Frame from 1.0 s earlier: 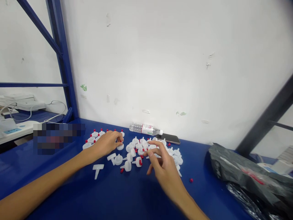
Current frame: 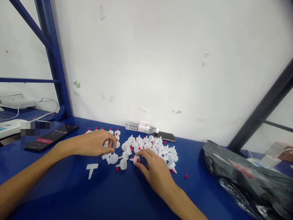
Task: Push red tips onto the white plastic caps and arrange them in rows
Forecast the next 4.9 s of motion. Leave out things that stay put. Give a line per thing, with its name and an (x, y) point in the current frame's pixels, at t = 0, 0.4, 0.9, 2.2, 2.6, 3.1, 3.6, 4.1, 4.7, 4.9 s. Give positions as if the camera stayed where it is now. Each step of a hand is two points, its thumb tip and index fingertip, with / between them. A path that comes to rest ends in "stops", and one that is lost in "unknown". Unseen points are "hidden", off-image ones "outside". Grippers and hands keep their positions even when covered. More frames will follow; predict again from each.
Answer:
white plastic nozzle cap: (107, 156) (107, 153) (117, 138) (118, 138) (120, 143) (130, 157) (132, 156) (132, 155) (127, 144) (109, 133)
white plastic nozzle cap: (136, 160) (136, 160) (136, 160) (144, 173) (146, 169) stops
small red tip: hidden hidden hidden hidden hidden hidden (139, 148) (140, 151) (133, 138) (116, 128)
left hand: (117, 150)/(114, 150) (107, 158)/(109, 152) (123, 144)/(121, 140) (126, 142)/(123, 139) (128, 149)/(128, 140) (137, 167)/(139, 149) (140, 164)/(142, 148) (139, 163)/(143, 149) (134, 145)/(135, 137) (119, 134)/(117, 127)
right hand: (137, 164)/(135, 157) (138, 161)/(135, 156) (136, 165)/(134, 157) (139, 168)/(141, 157) (140, 166)/(138, 168) (141, 148)/(141, 153) (140, 148)/(140, 153) (141, 150)/(140, 154) (148, 143)/(141, 149) (151, 142)/(144, 148)

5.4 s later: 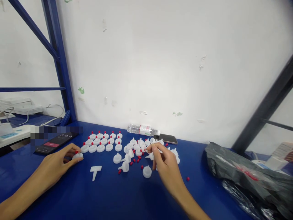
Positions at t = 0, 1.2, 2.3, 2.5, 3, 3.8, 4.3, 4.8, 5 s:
white plastic nozzle cap: (96, 170) (100, 168) (128, 169) (128, 168) (124, 167) (95, 157) (92, 156) stops
small red tip: hidden hidden (134, 160) (132, 159) (128, 158) (96, 151) (93, 151) (90, 150) (90, 150)
left hand: (86, 151)/(80, 154) (105, 168)/(108, 168) (134, 171)/(135, 159) (133, 172)/(136, 153) (129, 167)/(130, 155) (95, 156)/(97, 153) (92, 153)/(96, 147) (116, 171)/(116, 172) (116, 171)/(116, 173)
right hand: (152, 144)/(145, 151) (141, 167)/(138, 169) (133, 161)/(136, 159) (135, 160)/(138, 155) (133, 163)/(141, 151) (144, 148)/(144, 152) (144, 155)/(144, 154) (134, 175)/(137, 168) (136, 179)/(137, 170)

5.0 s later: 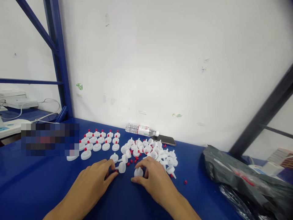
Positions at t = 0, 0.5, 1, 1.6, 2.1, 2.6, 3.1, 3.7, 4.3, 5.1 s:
white plastic nozzle cap: (139, 173) (138, 171) (134, 173) (129, 179) (103, 157) (96, 158) (94, 155) stops
white plastic nozzle cap: (122, 167) (122, 167) (122, 167) (122, 167) (122, 167) (122, 167) (122, 167) (122, 177) (122, 178) (121, 181)
small red tip: (116, 172) hidden hidden hidden (103, 151) hidden hidden hidden (94, 148) (94, 148)
left hand: (112, 171)/(112, 173) (103, 172)/(106, 176) (120, 164)/(126, 165) (129, 172)/(134, 172) (104, 152)/(105, 152) (96, 151)/(100, 153) (92, 148)/(94, 150) (106, 152)/(106, 153) (116, 176)/(120, 178) (118, 186)/(125, 180)
right hand: (133, 181)/(134, 172) (134, 176)/(133, 170) (132, 180)/(130, 160) (127, 188)/(125, 160) (131, 172)/(129, 154) (135, 168)/(130, 156) (135, 170)/(127, 161) (124, 187)/(123, 172) (132, 179)/(129, 162) (135, 168)/(132, 171)

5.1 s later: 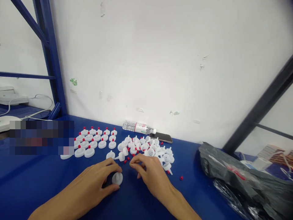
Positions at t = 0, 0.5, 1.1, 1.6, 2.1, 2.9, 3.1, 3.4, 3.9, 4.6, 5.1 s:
white plastic nozzle cap: (117, 178) (120, 179) (120, 184) (119, 185) (98, 158) (99, 150) stops
white plastic nozzle cap: (110, 156) (110, 156) (110, 156) (110, 156) (110, 156) (110, 156) (110, 156) (110, 156) (108, 166) (113, 174) (119, 181)
small red tip: hidden (122, 171) (121, 174) (120, 177) hidden hidden hidden hidden hidden (100, 145) (100, 145)
left hand: (115, 184)/(121, 177) (120, 184)/(122, 182) (121, 189)/(115, 188) (118, 177)/(121, 176) (97, 154)/(101, 157) (96, 152)/(101, 143) (97, 151)/(101, 142) (106, 158)/(111, 146) (110, 161)/(110, 164) (113, 171)/(118, 163) (119, 179)/(123, 175)
right hand: (131, 165)/(128, 168) (124, 174)/(118, 174) (122, 180)/(115, 180) (125, 182)/(128, 172) (135, 164)/(135, 169) (136, 166)/(131, 169) (136, 167)/(131, 169) (136, 166)/(131, 168) (129, 168)/(124, 159) (126, 169)/(124, 168) (122, 174)/(120, 174)

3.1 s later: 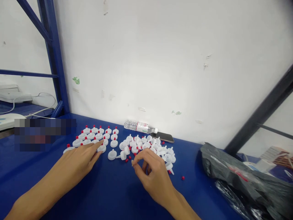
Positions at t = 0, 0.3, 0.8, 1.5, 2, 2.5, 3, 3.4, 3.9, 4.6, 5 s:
white plastic nozzle cap: (112, 155) (112, 155) (111, 164) (115, 172) (121, 179) (121, 181) (122, 181) (109, 159) (111, 153) (111, 150) (111, 150)
small red tip: hidden hidden hidden hidden hidden hidden (125, 174) (109, 154) (110, 150) (112, 145) (112, 145)
left hand: (99, 149)/(103, 141) (108, 156)/(113, 145) (112, 159)/(112, 162) (114, 169)/(119, 162) (121, 178)/(125, 174) (118, 177)/(128, 160) (121, 173)/(127, 175) (108, 155)/(111, 155) (106, 155)/(112, 145) (110, 159)/(114, 154) (114, 168)/(124, 156)
right hand: (138, 166)/(133, 168) (138, 165)/(133, 167) (130, 166)/(126, 158) (128, 168)/(126, 167) (124, 172)/(122, 173) (122, 172)/(119, 173) (136, 159)/(131, 167) (135, 159)/(133, 171) (134, 161)/(133, 172) (135, 160)/(135, 171) (136, 159)/(135, 168)

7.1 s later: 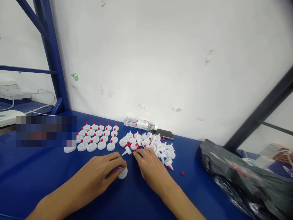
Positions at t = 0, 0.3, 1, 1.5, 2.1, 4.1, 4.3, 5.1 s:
right hand: (140, 159)/(132, 154) (137, 159)/(131, 153) (136, 160)/(130, 160) (135, 161)/(132, 162) (124, 170)/(122, 167) (137, 159)/(133, 154) (133, 161)/(128, 150) (128, 161)/(124, 150)

